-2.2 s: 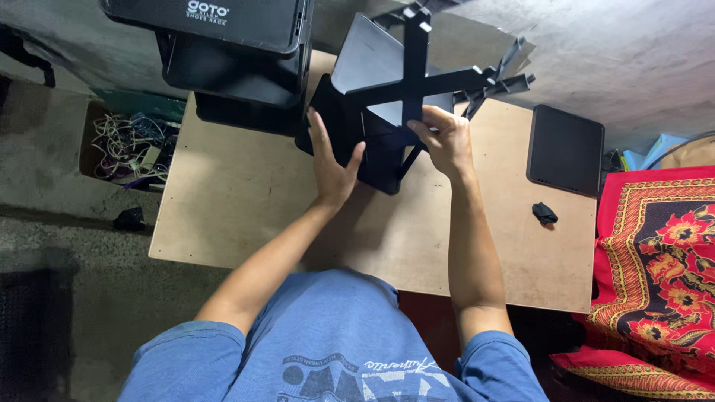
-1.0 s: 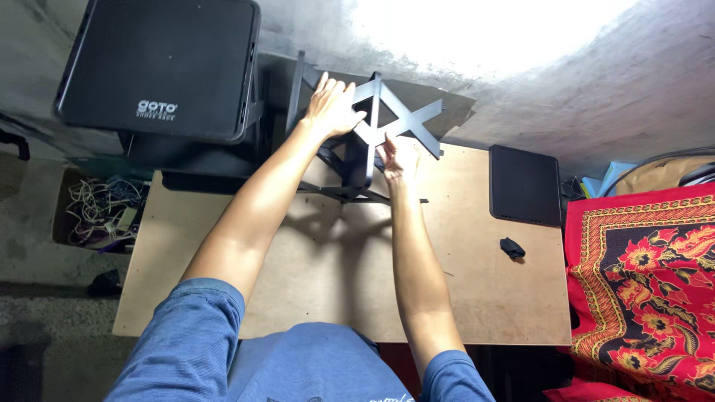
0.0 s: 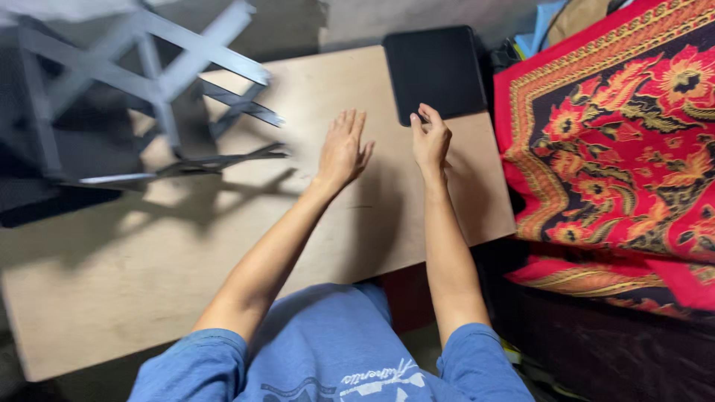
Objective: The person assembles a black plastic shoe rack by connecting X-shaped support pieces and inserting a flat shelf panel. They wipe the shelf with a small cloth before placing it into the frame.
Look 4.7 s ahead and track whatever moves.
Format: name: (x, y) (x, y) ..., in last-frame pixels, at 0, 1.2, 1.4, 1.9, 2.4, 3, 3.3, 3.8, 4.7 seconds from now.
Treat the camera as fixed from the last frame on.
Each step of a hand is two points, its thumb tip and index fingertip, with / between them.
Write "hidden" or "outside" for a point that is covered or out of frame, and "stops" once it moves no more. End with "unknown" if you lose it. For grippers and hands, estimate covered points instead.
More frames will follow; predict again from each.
black square shelf panel: (435, 74) (383, 124) (370, 137) (358, 181) stops
small black cloth: (423, 225) (423, 225) (423, 225) (423, 225) (438, 211) (413, 196) (404, 185) (395, 112) (402, 181)
left hand: (371, 143)/(360, 111) (357, 161)/(337, 137) (355, 176)/(332, 151) (340, 208)/(314, 191) (345, 215)/(325, 190) (348, 213)/(338, 188) stops
right hand: (414, 115)/(423, 104) (398, 169)/(431, 157) (383, 186)/(414, 170) (379, 215)/(399, 196) (421, 208)/(424, 195) (393, 216)/(393, 204) (388, 215)/(385, 208) (385, 151)/(382, 146) (389, 223)/(385, 214)

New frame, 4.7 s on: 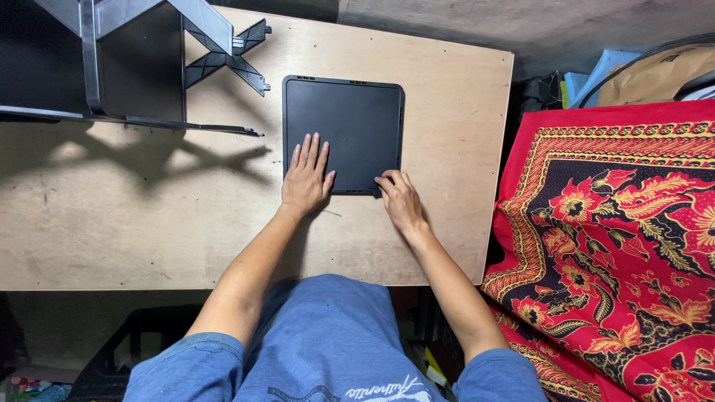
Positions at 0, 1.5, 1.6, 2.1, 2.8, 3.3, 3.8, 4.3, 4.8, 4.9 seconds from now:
small black cloth: (380, 188) (362, 197) (363, 196) (361, 109) (355, 165) (357, 193) (351, 104) (350, 140) (353, 208) (352, 199)
right hand: (381, 188)/(378, 178) (366, 193)/(363, 183) (366, 194)/(362, 184) (372, 115)/(369, 108) (366, 161)/(364, 151) (363, 191)/(360, 183) (363, 108)/(361, 101) (362, 134)/(360, 124) (357, 198)/(355, 190) (356, 193)/(355, 186)

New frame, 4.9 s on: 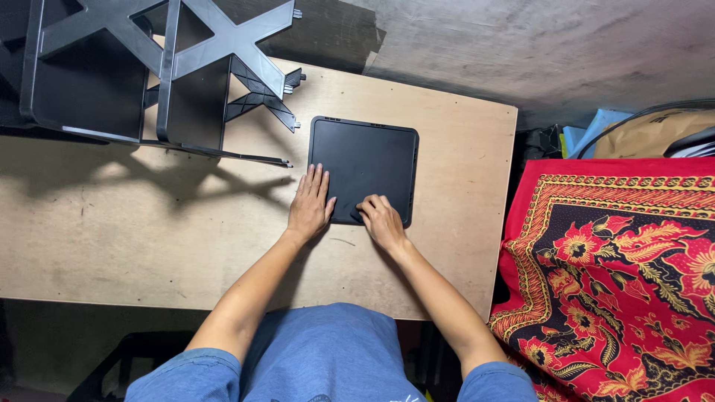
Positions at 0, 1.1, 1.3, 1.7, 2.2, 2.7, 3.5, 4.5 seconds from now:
small black cloth: (359, 213) (359, 189) (351, 210) (350, 183) (356, 129) (348, 200) (351, 141) (344, 213)
right hand: (361, 214)/(360, 207) (364, 185)/(362, 179) (355, 214)/(354, 208) (357, 186)/(352, 179) (362, 132)/(359, 121) (353, 202)/(348, 190) (356, 141)/(354, 134) (350, 216)/(343, 207)

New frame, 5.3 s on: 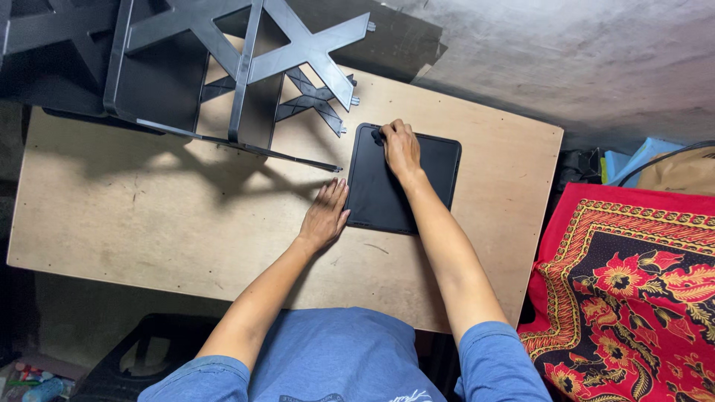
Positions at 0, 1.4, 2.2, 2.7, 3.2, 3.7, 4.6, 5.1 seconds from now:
small black cloth: (379, 136) (374, 135) (354, 219) (369, 152) (368, 144) (357, 222) (368, 136) (367, 209)
right hand: (385, 138)/(382, 130) (381, 134)/(378, 130) (361, 221)/(355, 213) (371, 153)/(369, 149) (374, 147)/(370, 140) (365, 224)/(359, 216) (375, 136)/(369, 131) (376, 212)/(369, 200)

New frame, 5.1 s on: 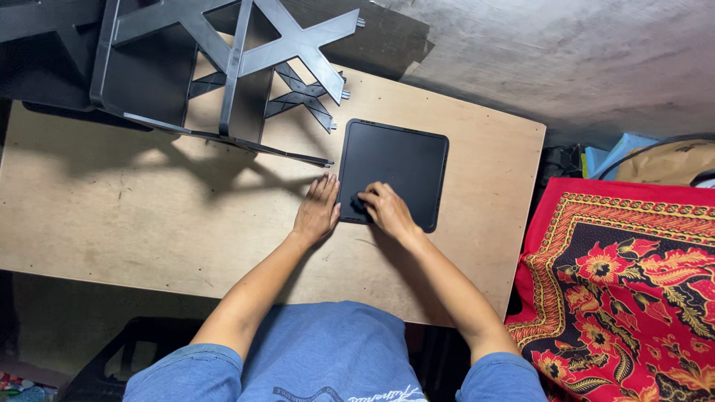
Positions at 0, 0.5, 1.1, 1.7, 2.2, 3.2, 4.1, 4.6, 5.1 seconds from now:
small black cloth: (359, 203) (363, 187) (374, 134) (376, 220) (381, 171) (389, 214) (404, 138) (401, 202) (404, 200)
right hand: (367, 207)/(360, 195) (372, 192)/(364, 183) (379, 136)/(376, 128) (383, 225)/(378, 215) (388, 174)/(384, 168) (395, 215)/(390, 205) (411, 138)/(408, 132) (408, 202)/(405, 193) (412, 202)/(406, 194)

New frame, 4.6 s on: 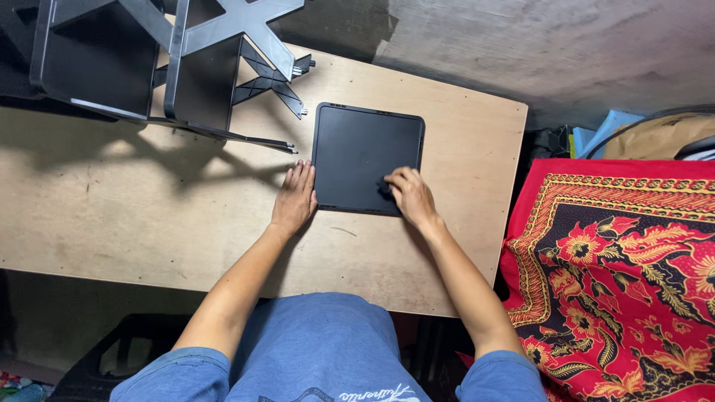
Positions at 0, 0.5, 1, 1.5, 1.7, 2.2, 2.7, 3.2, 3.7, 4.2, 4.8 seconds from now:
small black cloth: (384, 188) (388, 185) (402, 123) (401, 197) (400, 215) (408, 146) (424, 119) (386, 123) (335, 128) (421, 145) (334, 138)
left hand: (313, 193)/(311, 167) (313, 193)/(311, 165) (314, 194)/(311, 165) (314, 193)/(311, 165) (314, 193)/(312, 166) (316, 196)/(314, 168) (319, 197)/(317, 169) (320, 199)/(318, 172) (322, 199)/(320, 172) (325, 201)/(321, 179) (326, 205)/(324, 183)
right hand: (391, 187)/(388, 179) (396, 187)/(390, 180) (409, 121)/(405, 116) (408, 195)/(404, 187) (406, 212)/(402, 204) (415, 148)/(411, 141) (428, 123)/(429, 114) (383, 132)/(387, 119) (336, 133)/(338, 120) (419, 149)/(426, 137) (330, 149)/(330, 135)

